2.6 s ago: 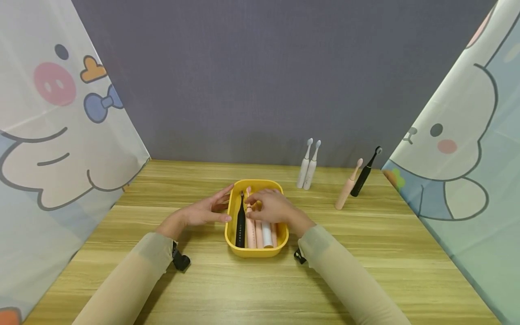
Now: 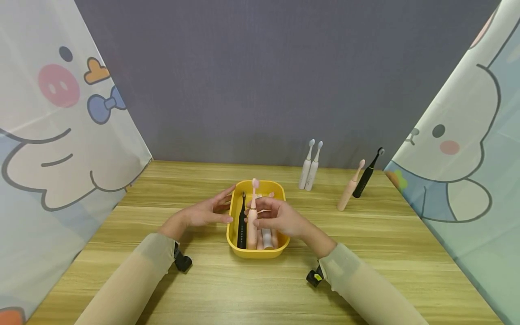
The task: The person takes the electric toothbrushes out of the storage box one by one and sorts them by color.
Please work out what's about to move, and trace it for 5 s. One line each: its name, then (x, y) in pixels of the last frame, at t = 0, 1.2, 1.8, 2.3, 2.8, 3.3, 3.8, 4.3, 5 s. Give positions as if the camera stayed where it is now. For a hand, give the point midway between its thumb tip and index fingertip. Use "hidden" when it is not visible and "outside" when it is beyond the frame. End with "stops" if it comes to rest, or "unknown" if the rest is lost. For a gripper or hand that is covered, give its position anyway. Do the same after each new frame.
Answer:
pink electric toothbrush: (253, 219) (270, 203) (288, 198) (294, 194) (302, 192) (311, 195) (323, 197) (340, 202) (364, 199)
right hand: (248, 220) (269, 203) (287, 198) (294, 195) (302, 193) (313, 192) (324, 197) (341, 203) (366, 199)

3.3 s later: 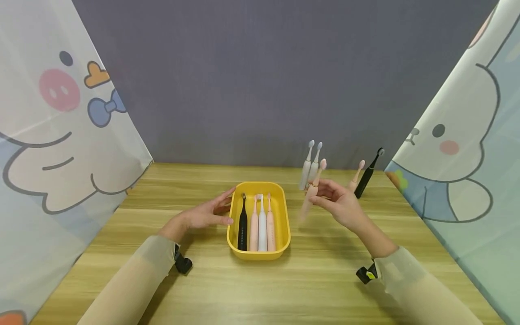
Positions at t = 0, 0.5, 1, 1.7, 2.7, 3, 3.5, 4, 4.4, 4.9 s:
pink electric toothbrush: (310, 196) (322, 198) (340, 203) (364, 200) (360, 192) stops
right hand: (313, 193) (323, 199) (341, 204) (366, 200) (365, 190) (364, 190) (365, 191) (364, 190) (364, 191) (375, 196)

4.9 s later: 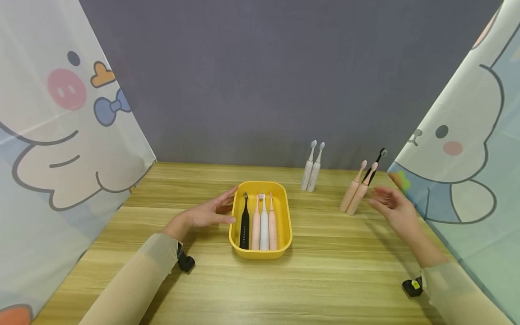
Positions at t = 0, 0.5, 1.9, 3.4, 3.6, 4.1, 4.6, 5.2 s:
right hand: (377, 196) (364, 204) (281, 197) (251, 210) (250, 213) (249, 216) (249, 213) (248, 208)

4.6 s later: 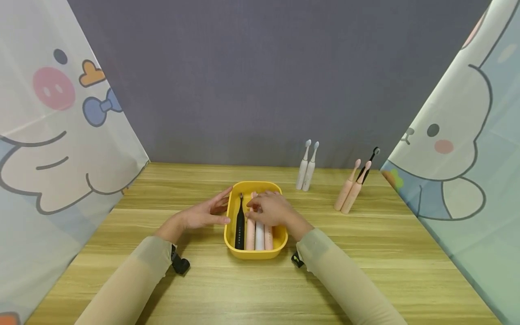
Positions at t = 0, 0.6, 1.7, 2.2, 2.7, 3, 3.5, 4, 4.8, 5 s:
pink electric toothbrush: (251, 225) (251, 222) (250, 218) (250, 218) (250, 219) (250, 219) (248, 219) (252, 216) (291, 188) (302, 189)
right hand: (245, 213) (243, 208) (245, 206) (247, 208) (249, 209) (247, 216) (245, 222) (248, 216) (291, 189) (303, 189)

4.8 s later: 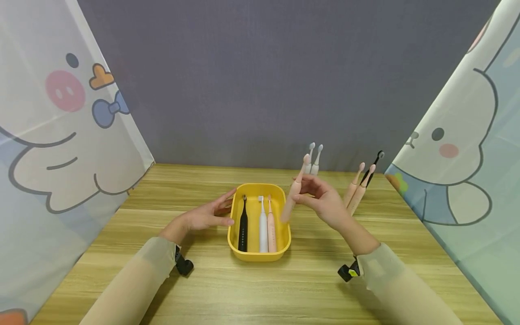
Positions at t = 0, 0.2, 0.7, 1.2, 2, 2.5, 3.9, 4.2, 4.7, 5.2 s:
pink electric toothbrush: (295, 190) (306, 192) (326, 201) (342, 205) (369, 203) (368, 198) stops
right hand: (294, 191) (306, 192) (327, 203) (345, 206) (373, 204) (375, 197) (375, 197) (379, 200) (378, 204) (353, 208)

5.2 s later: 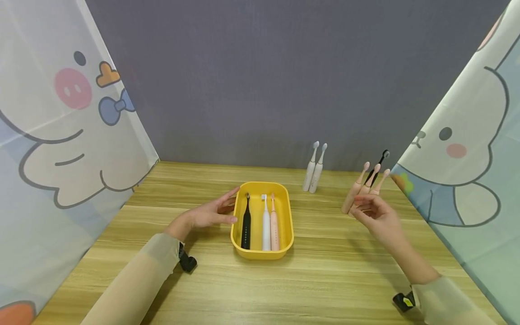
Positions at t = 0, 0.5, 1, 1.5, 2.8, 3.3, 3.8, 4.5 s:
pink electric toothbrush: (274, 225) (274, 225) (274, 225) (274, 225) (265, 225) (264, 221) (263, 213) (266, 203)
right hand: (357, 208) (322, 207) (287, 200) (269, 217) (257, 222) (256, 217) (255, 207) (261, 199)

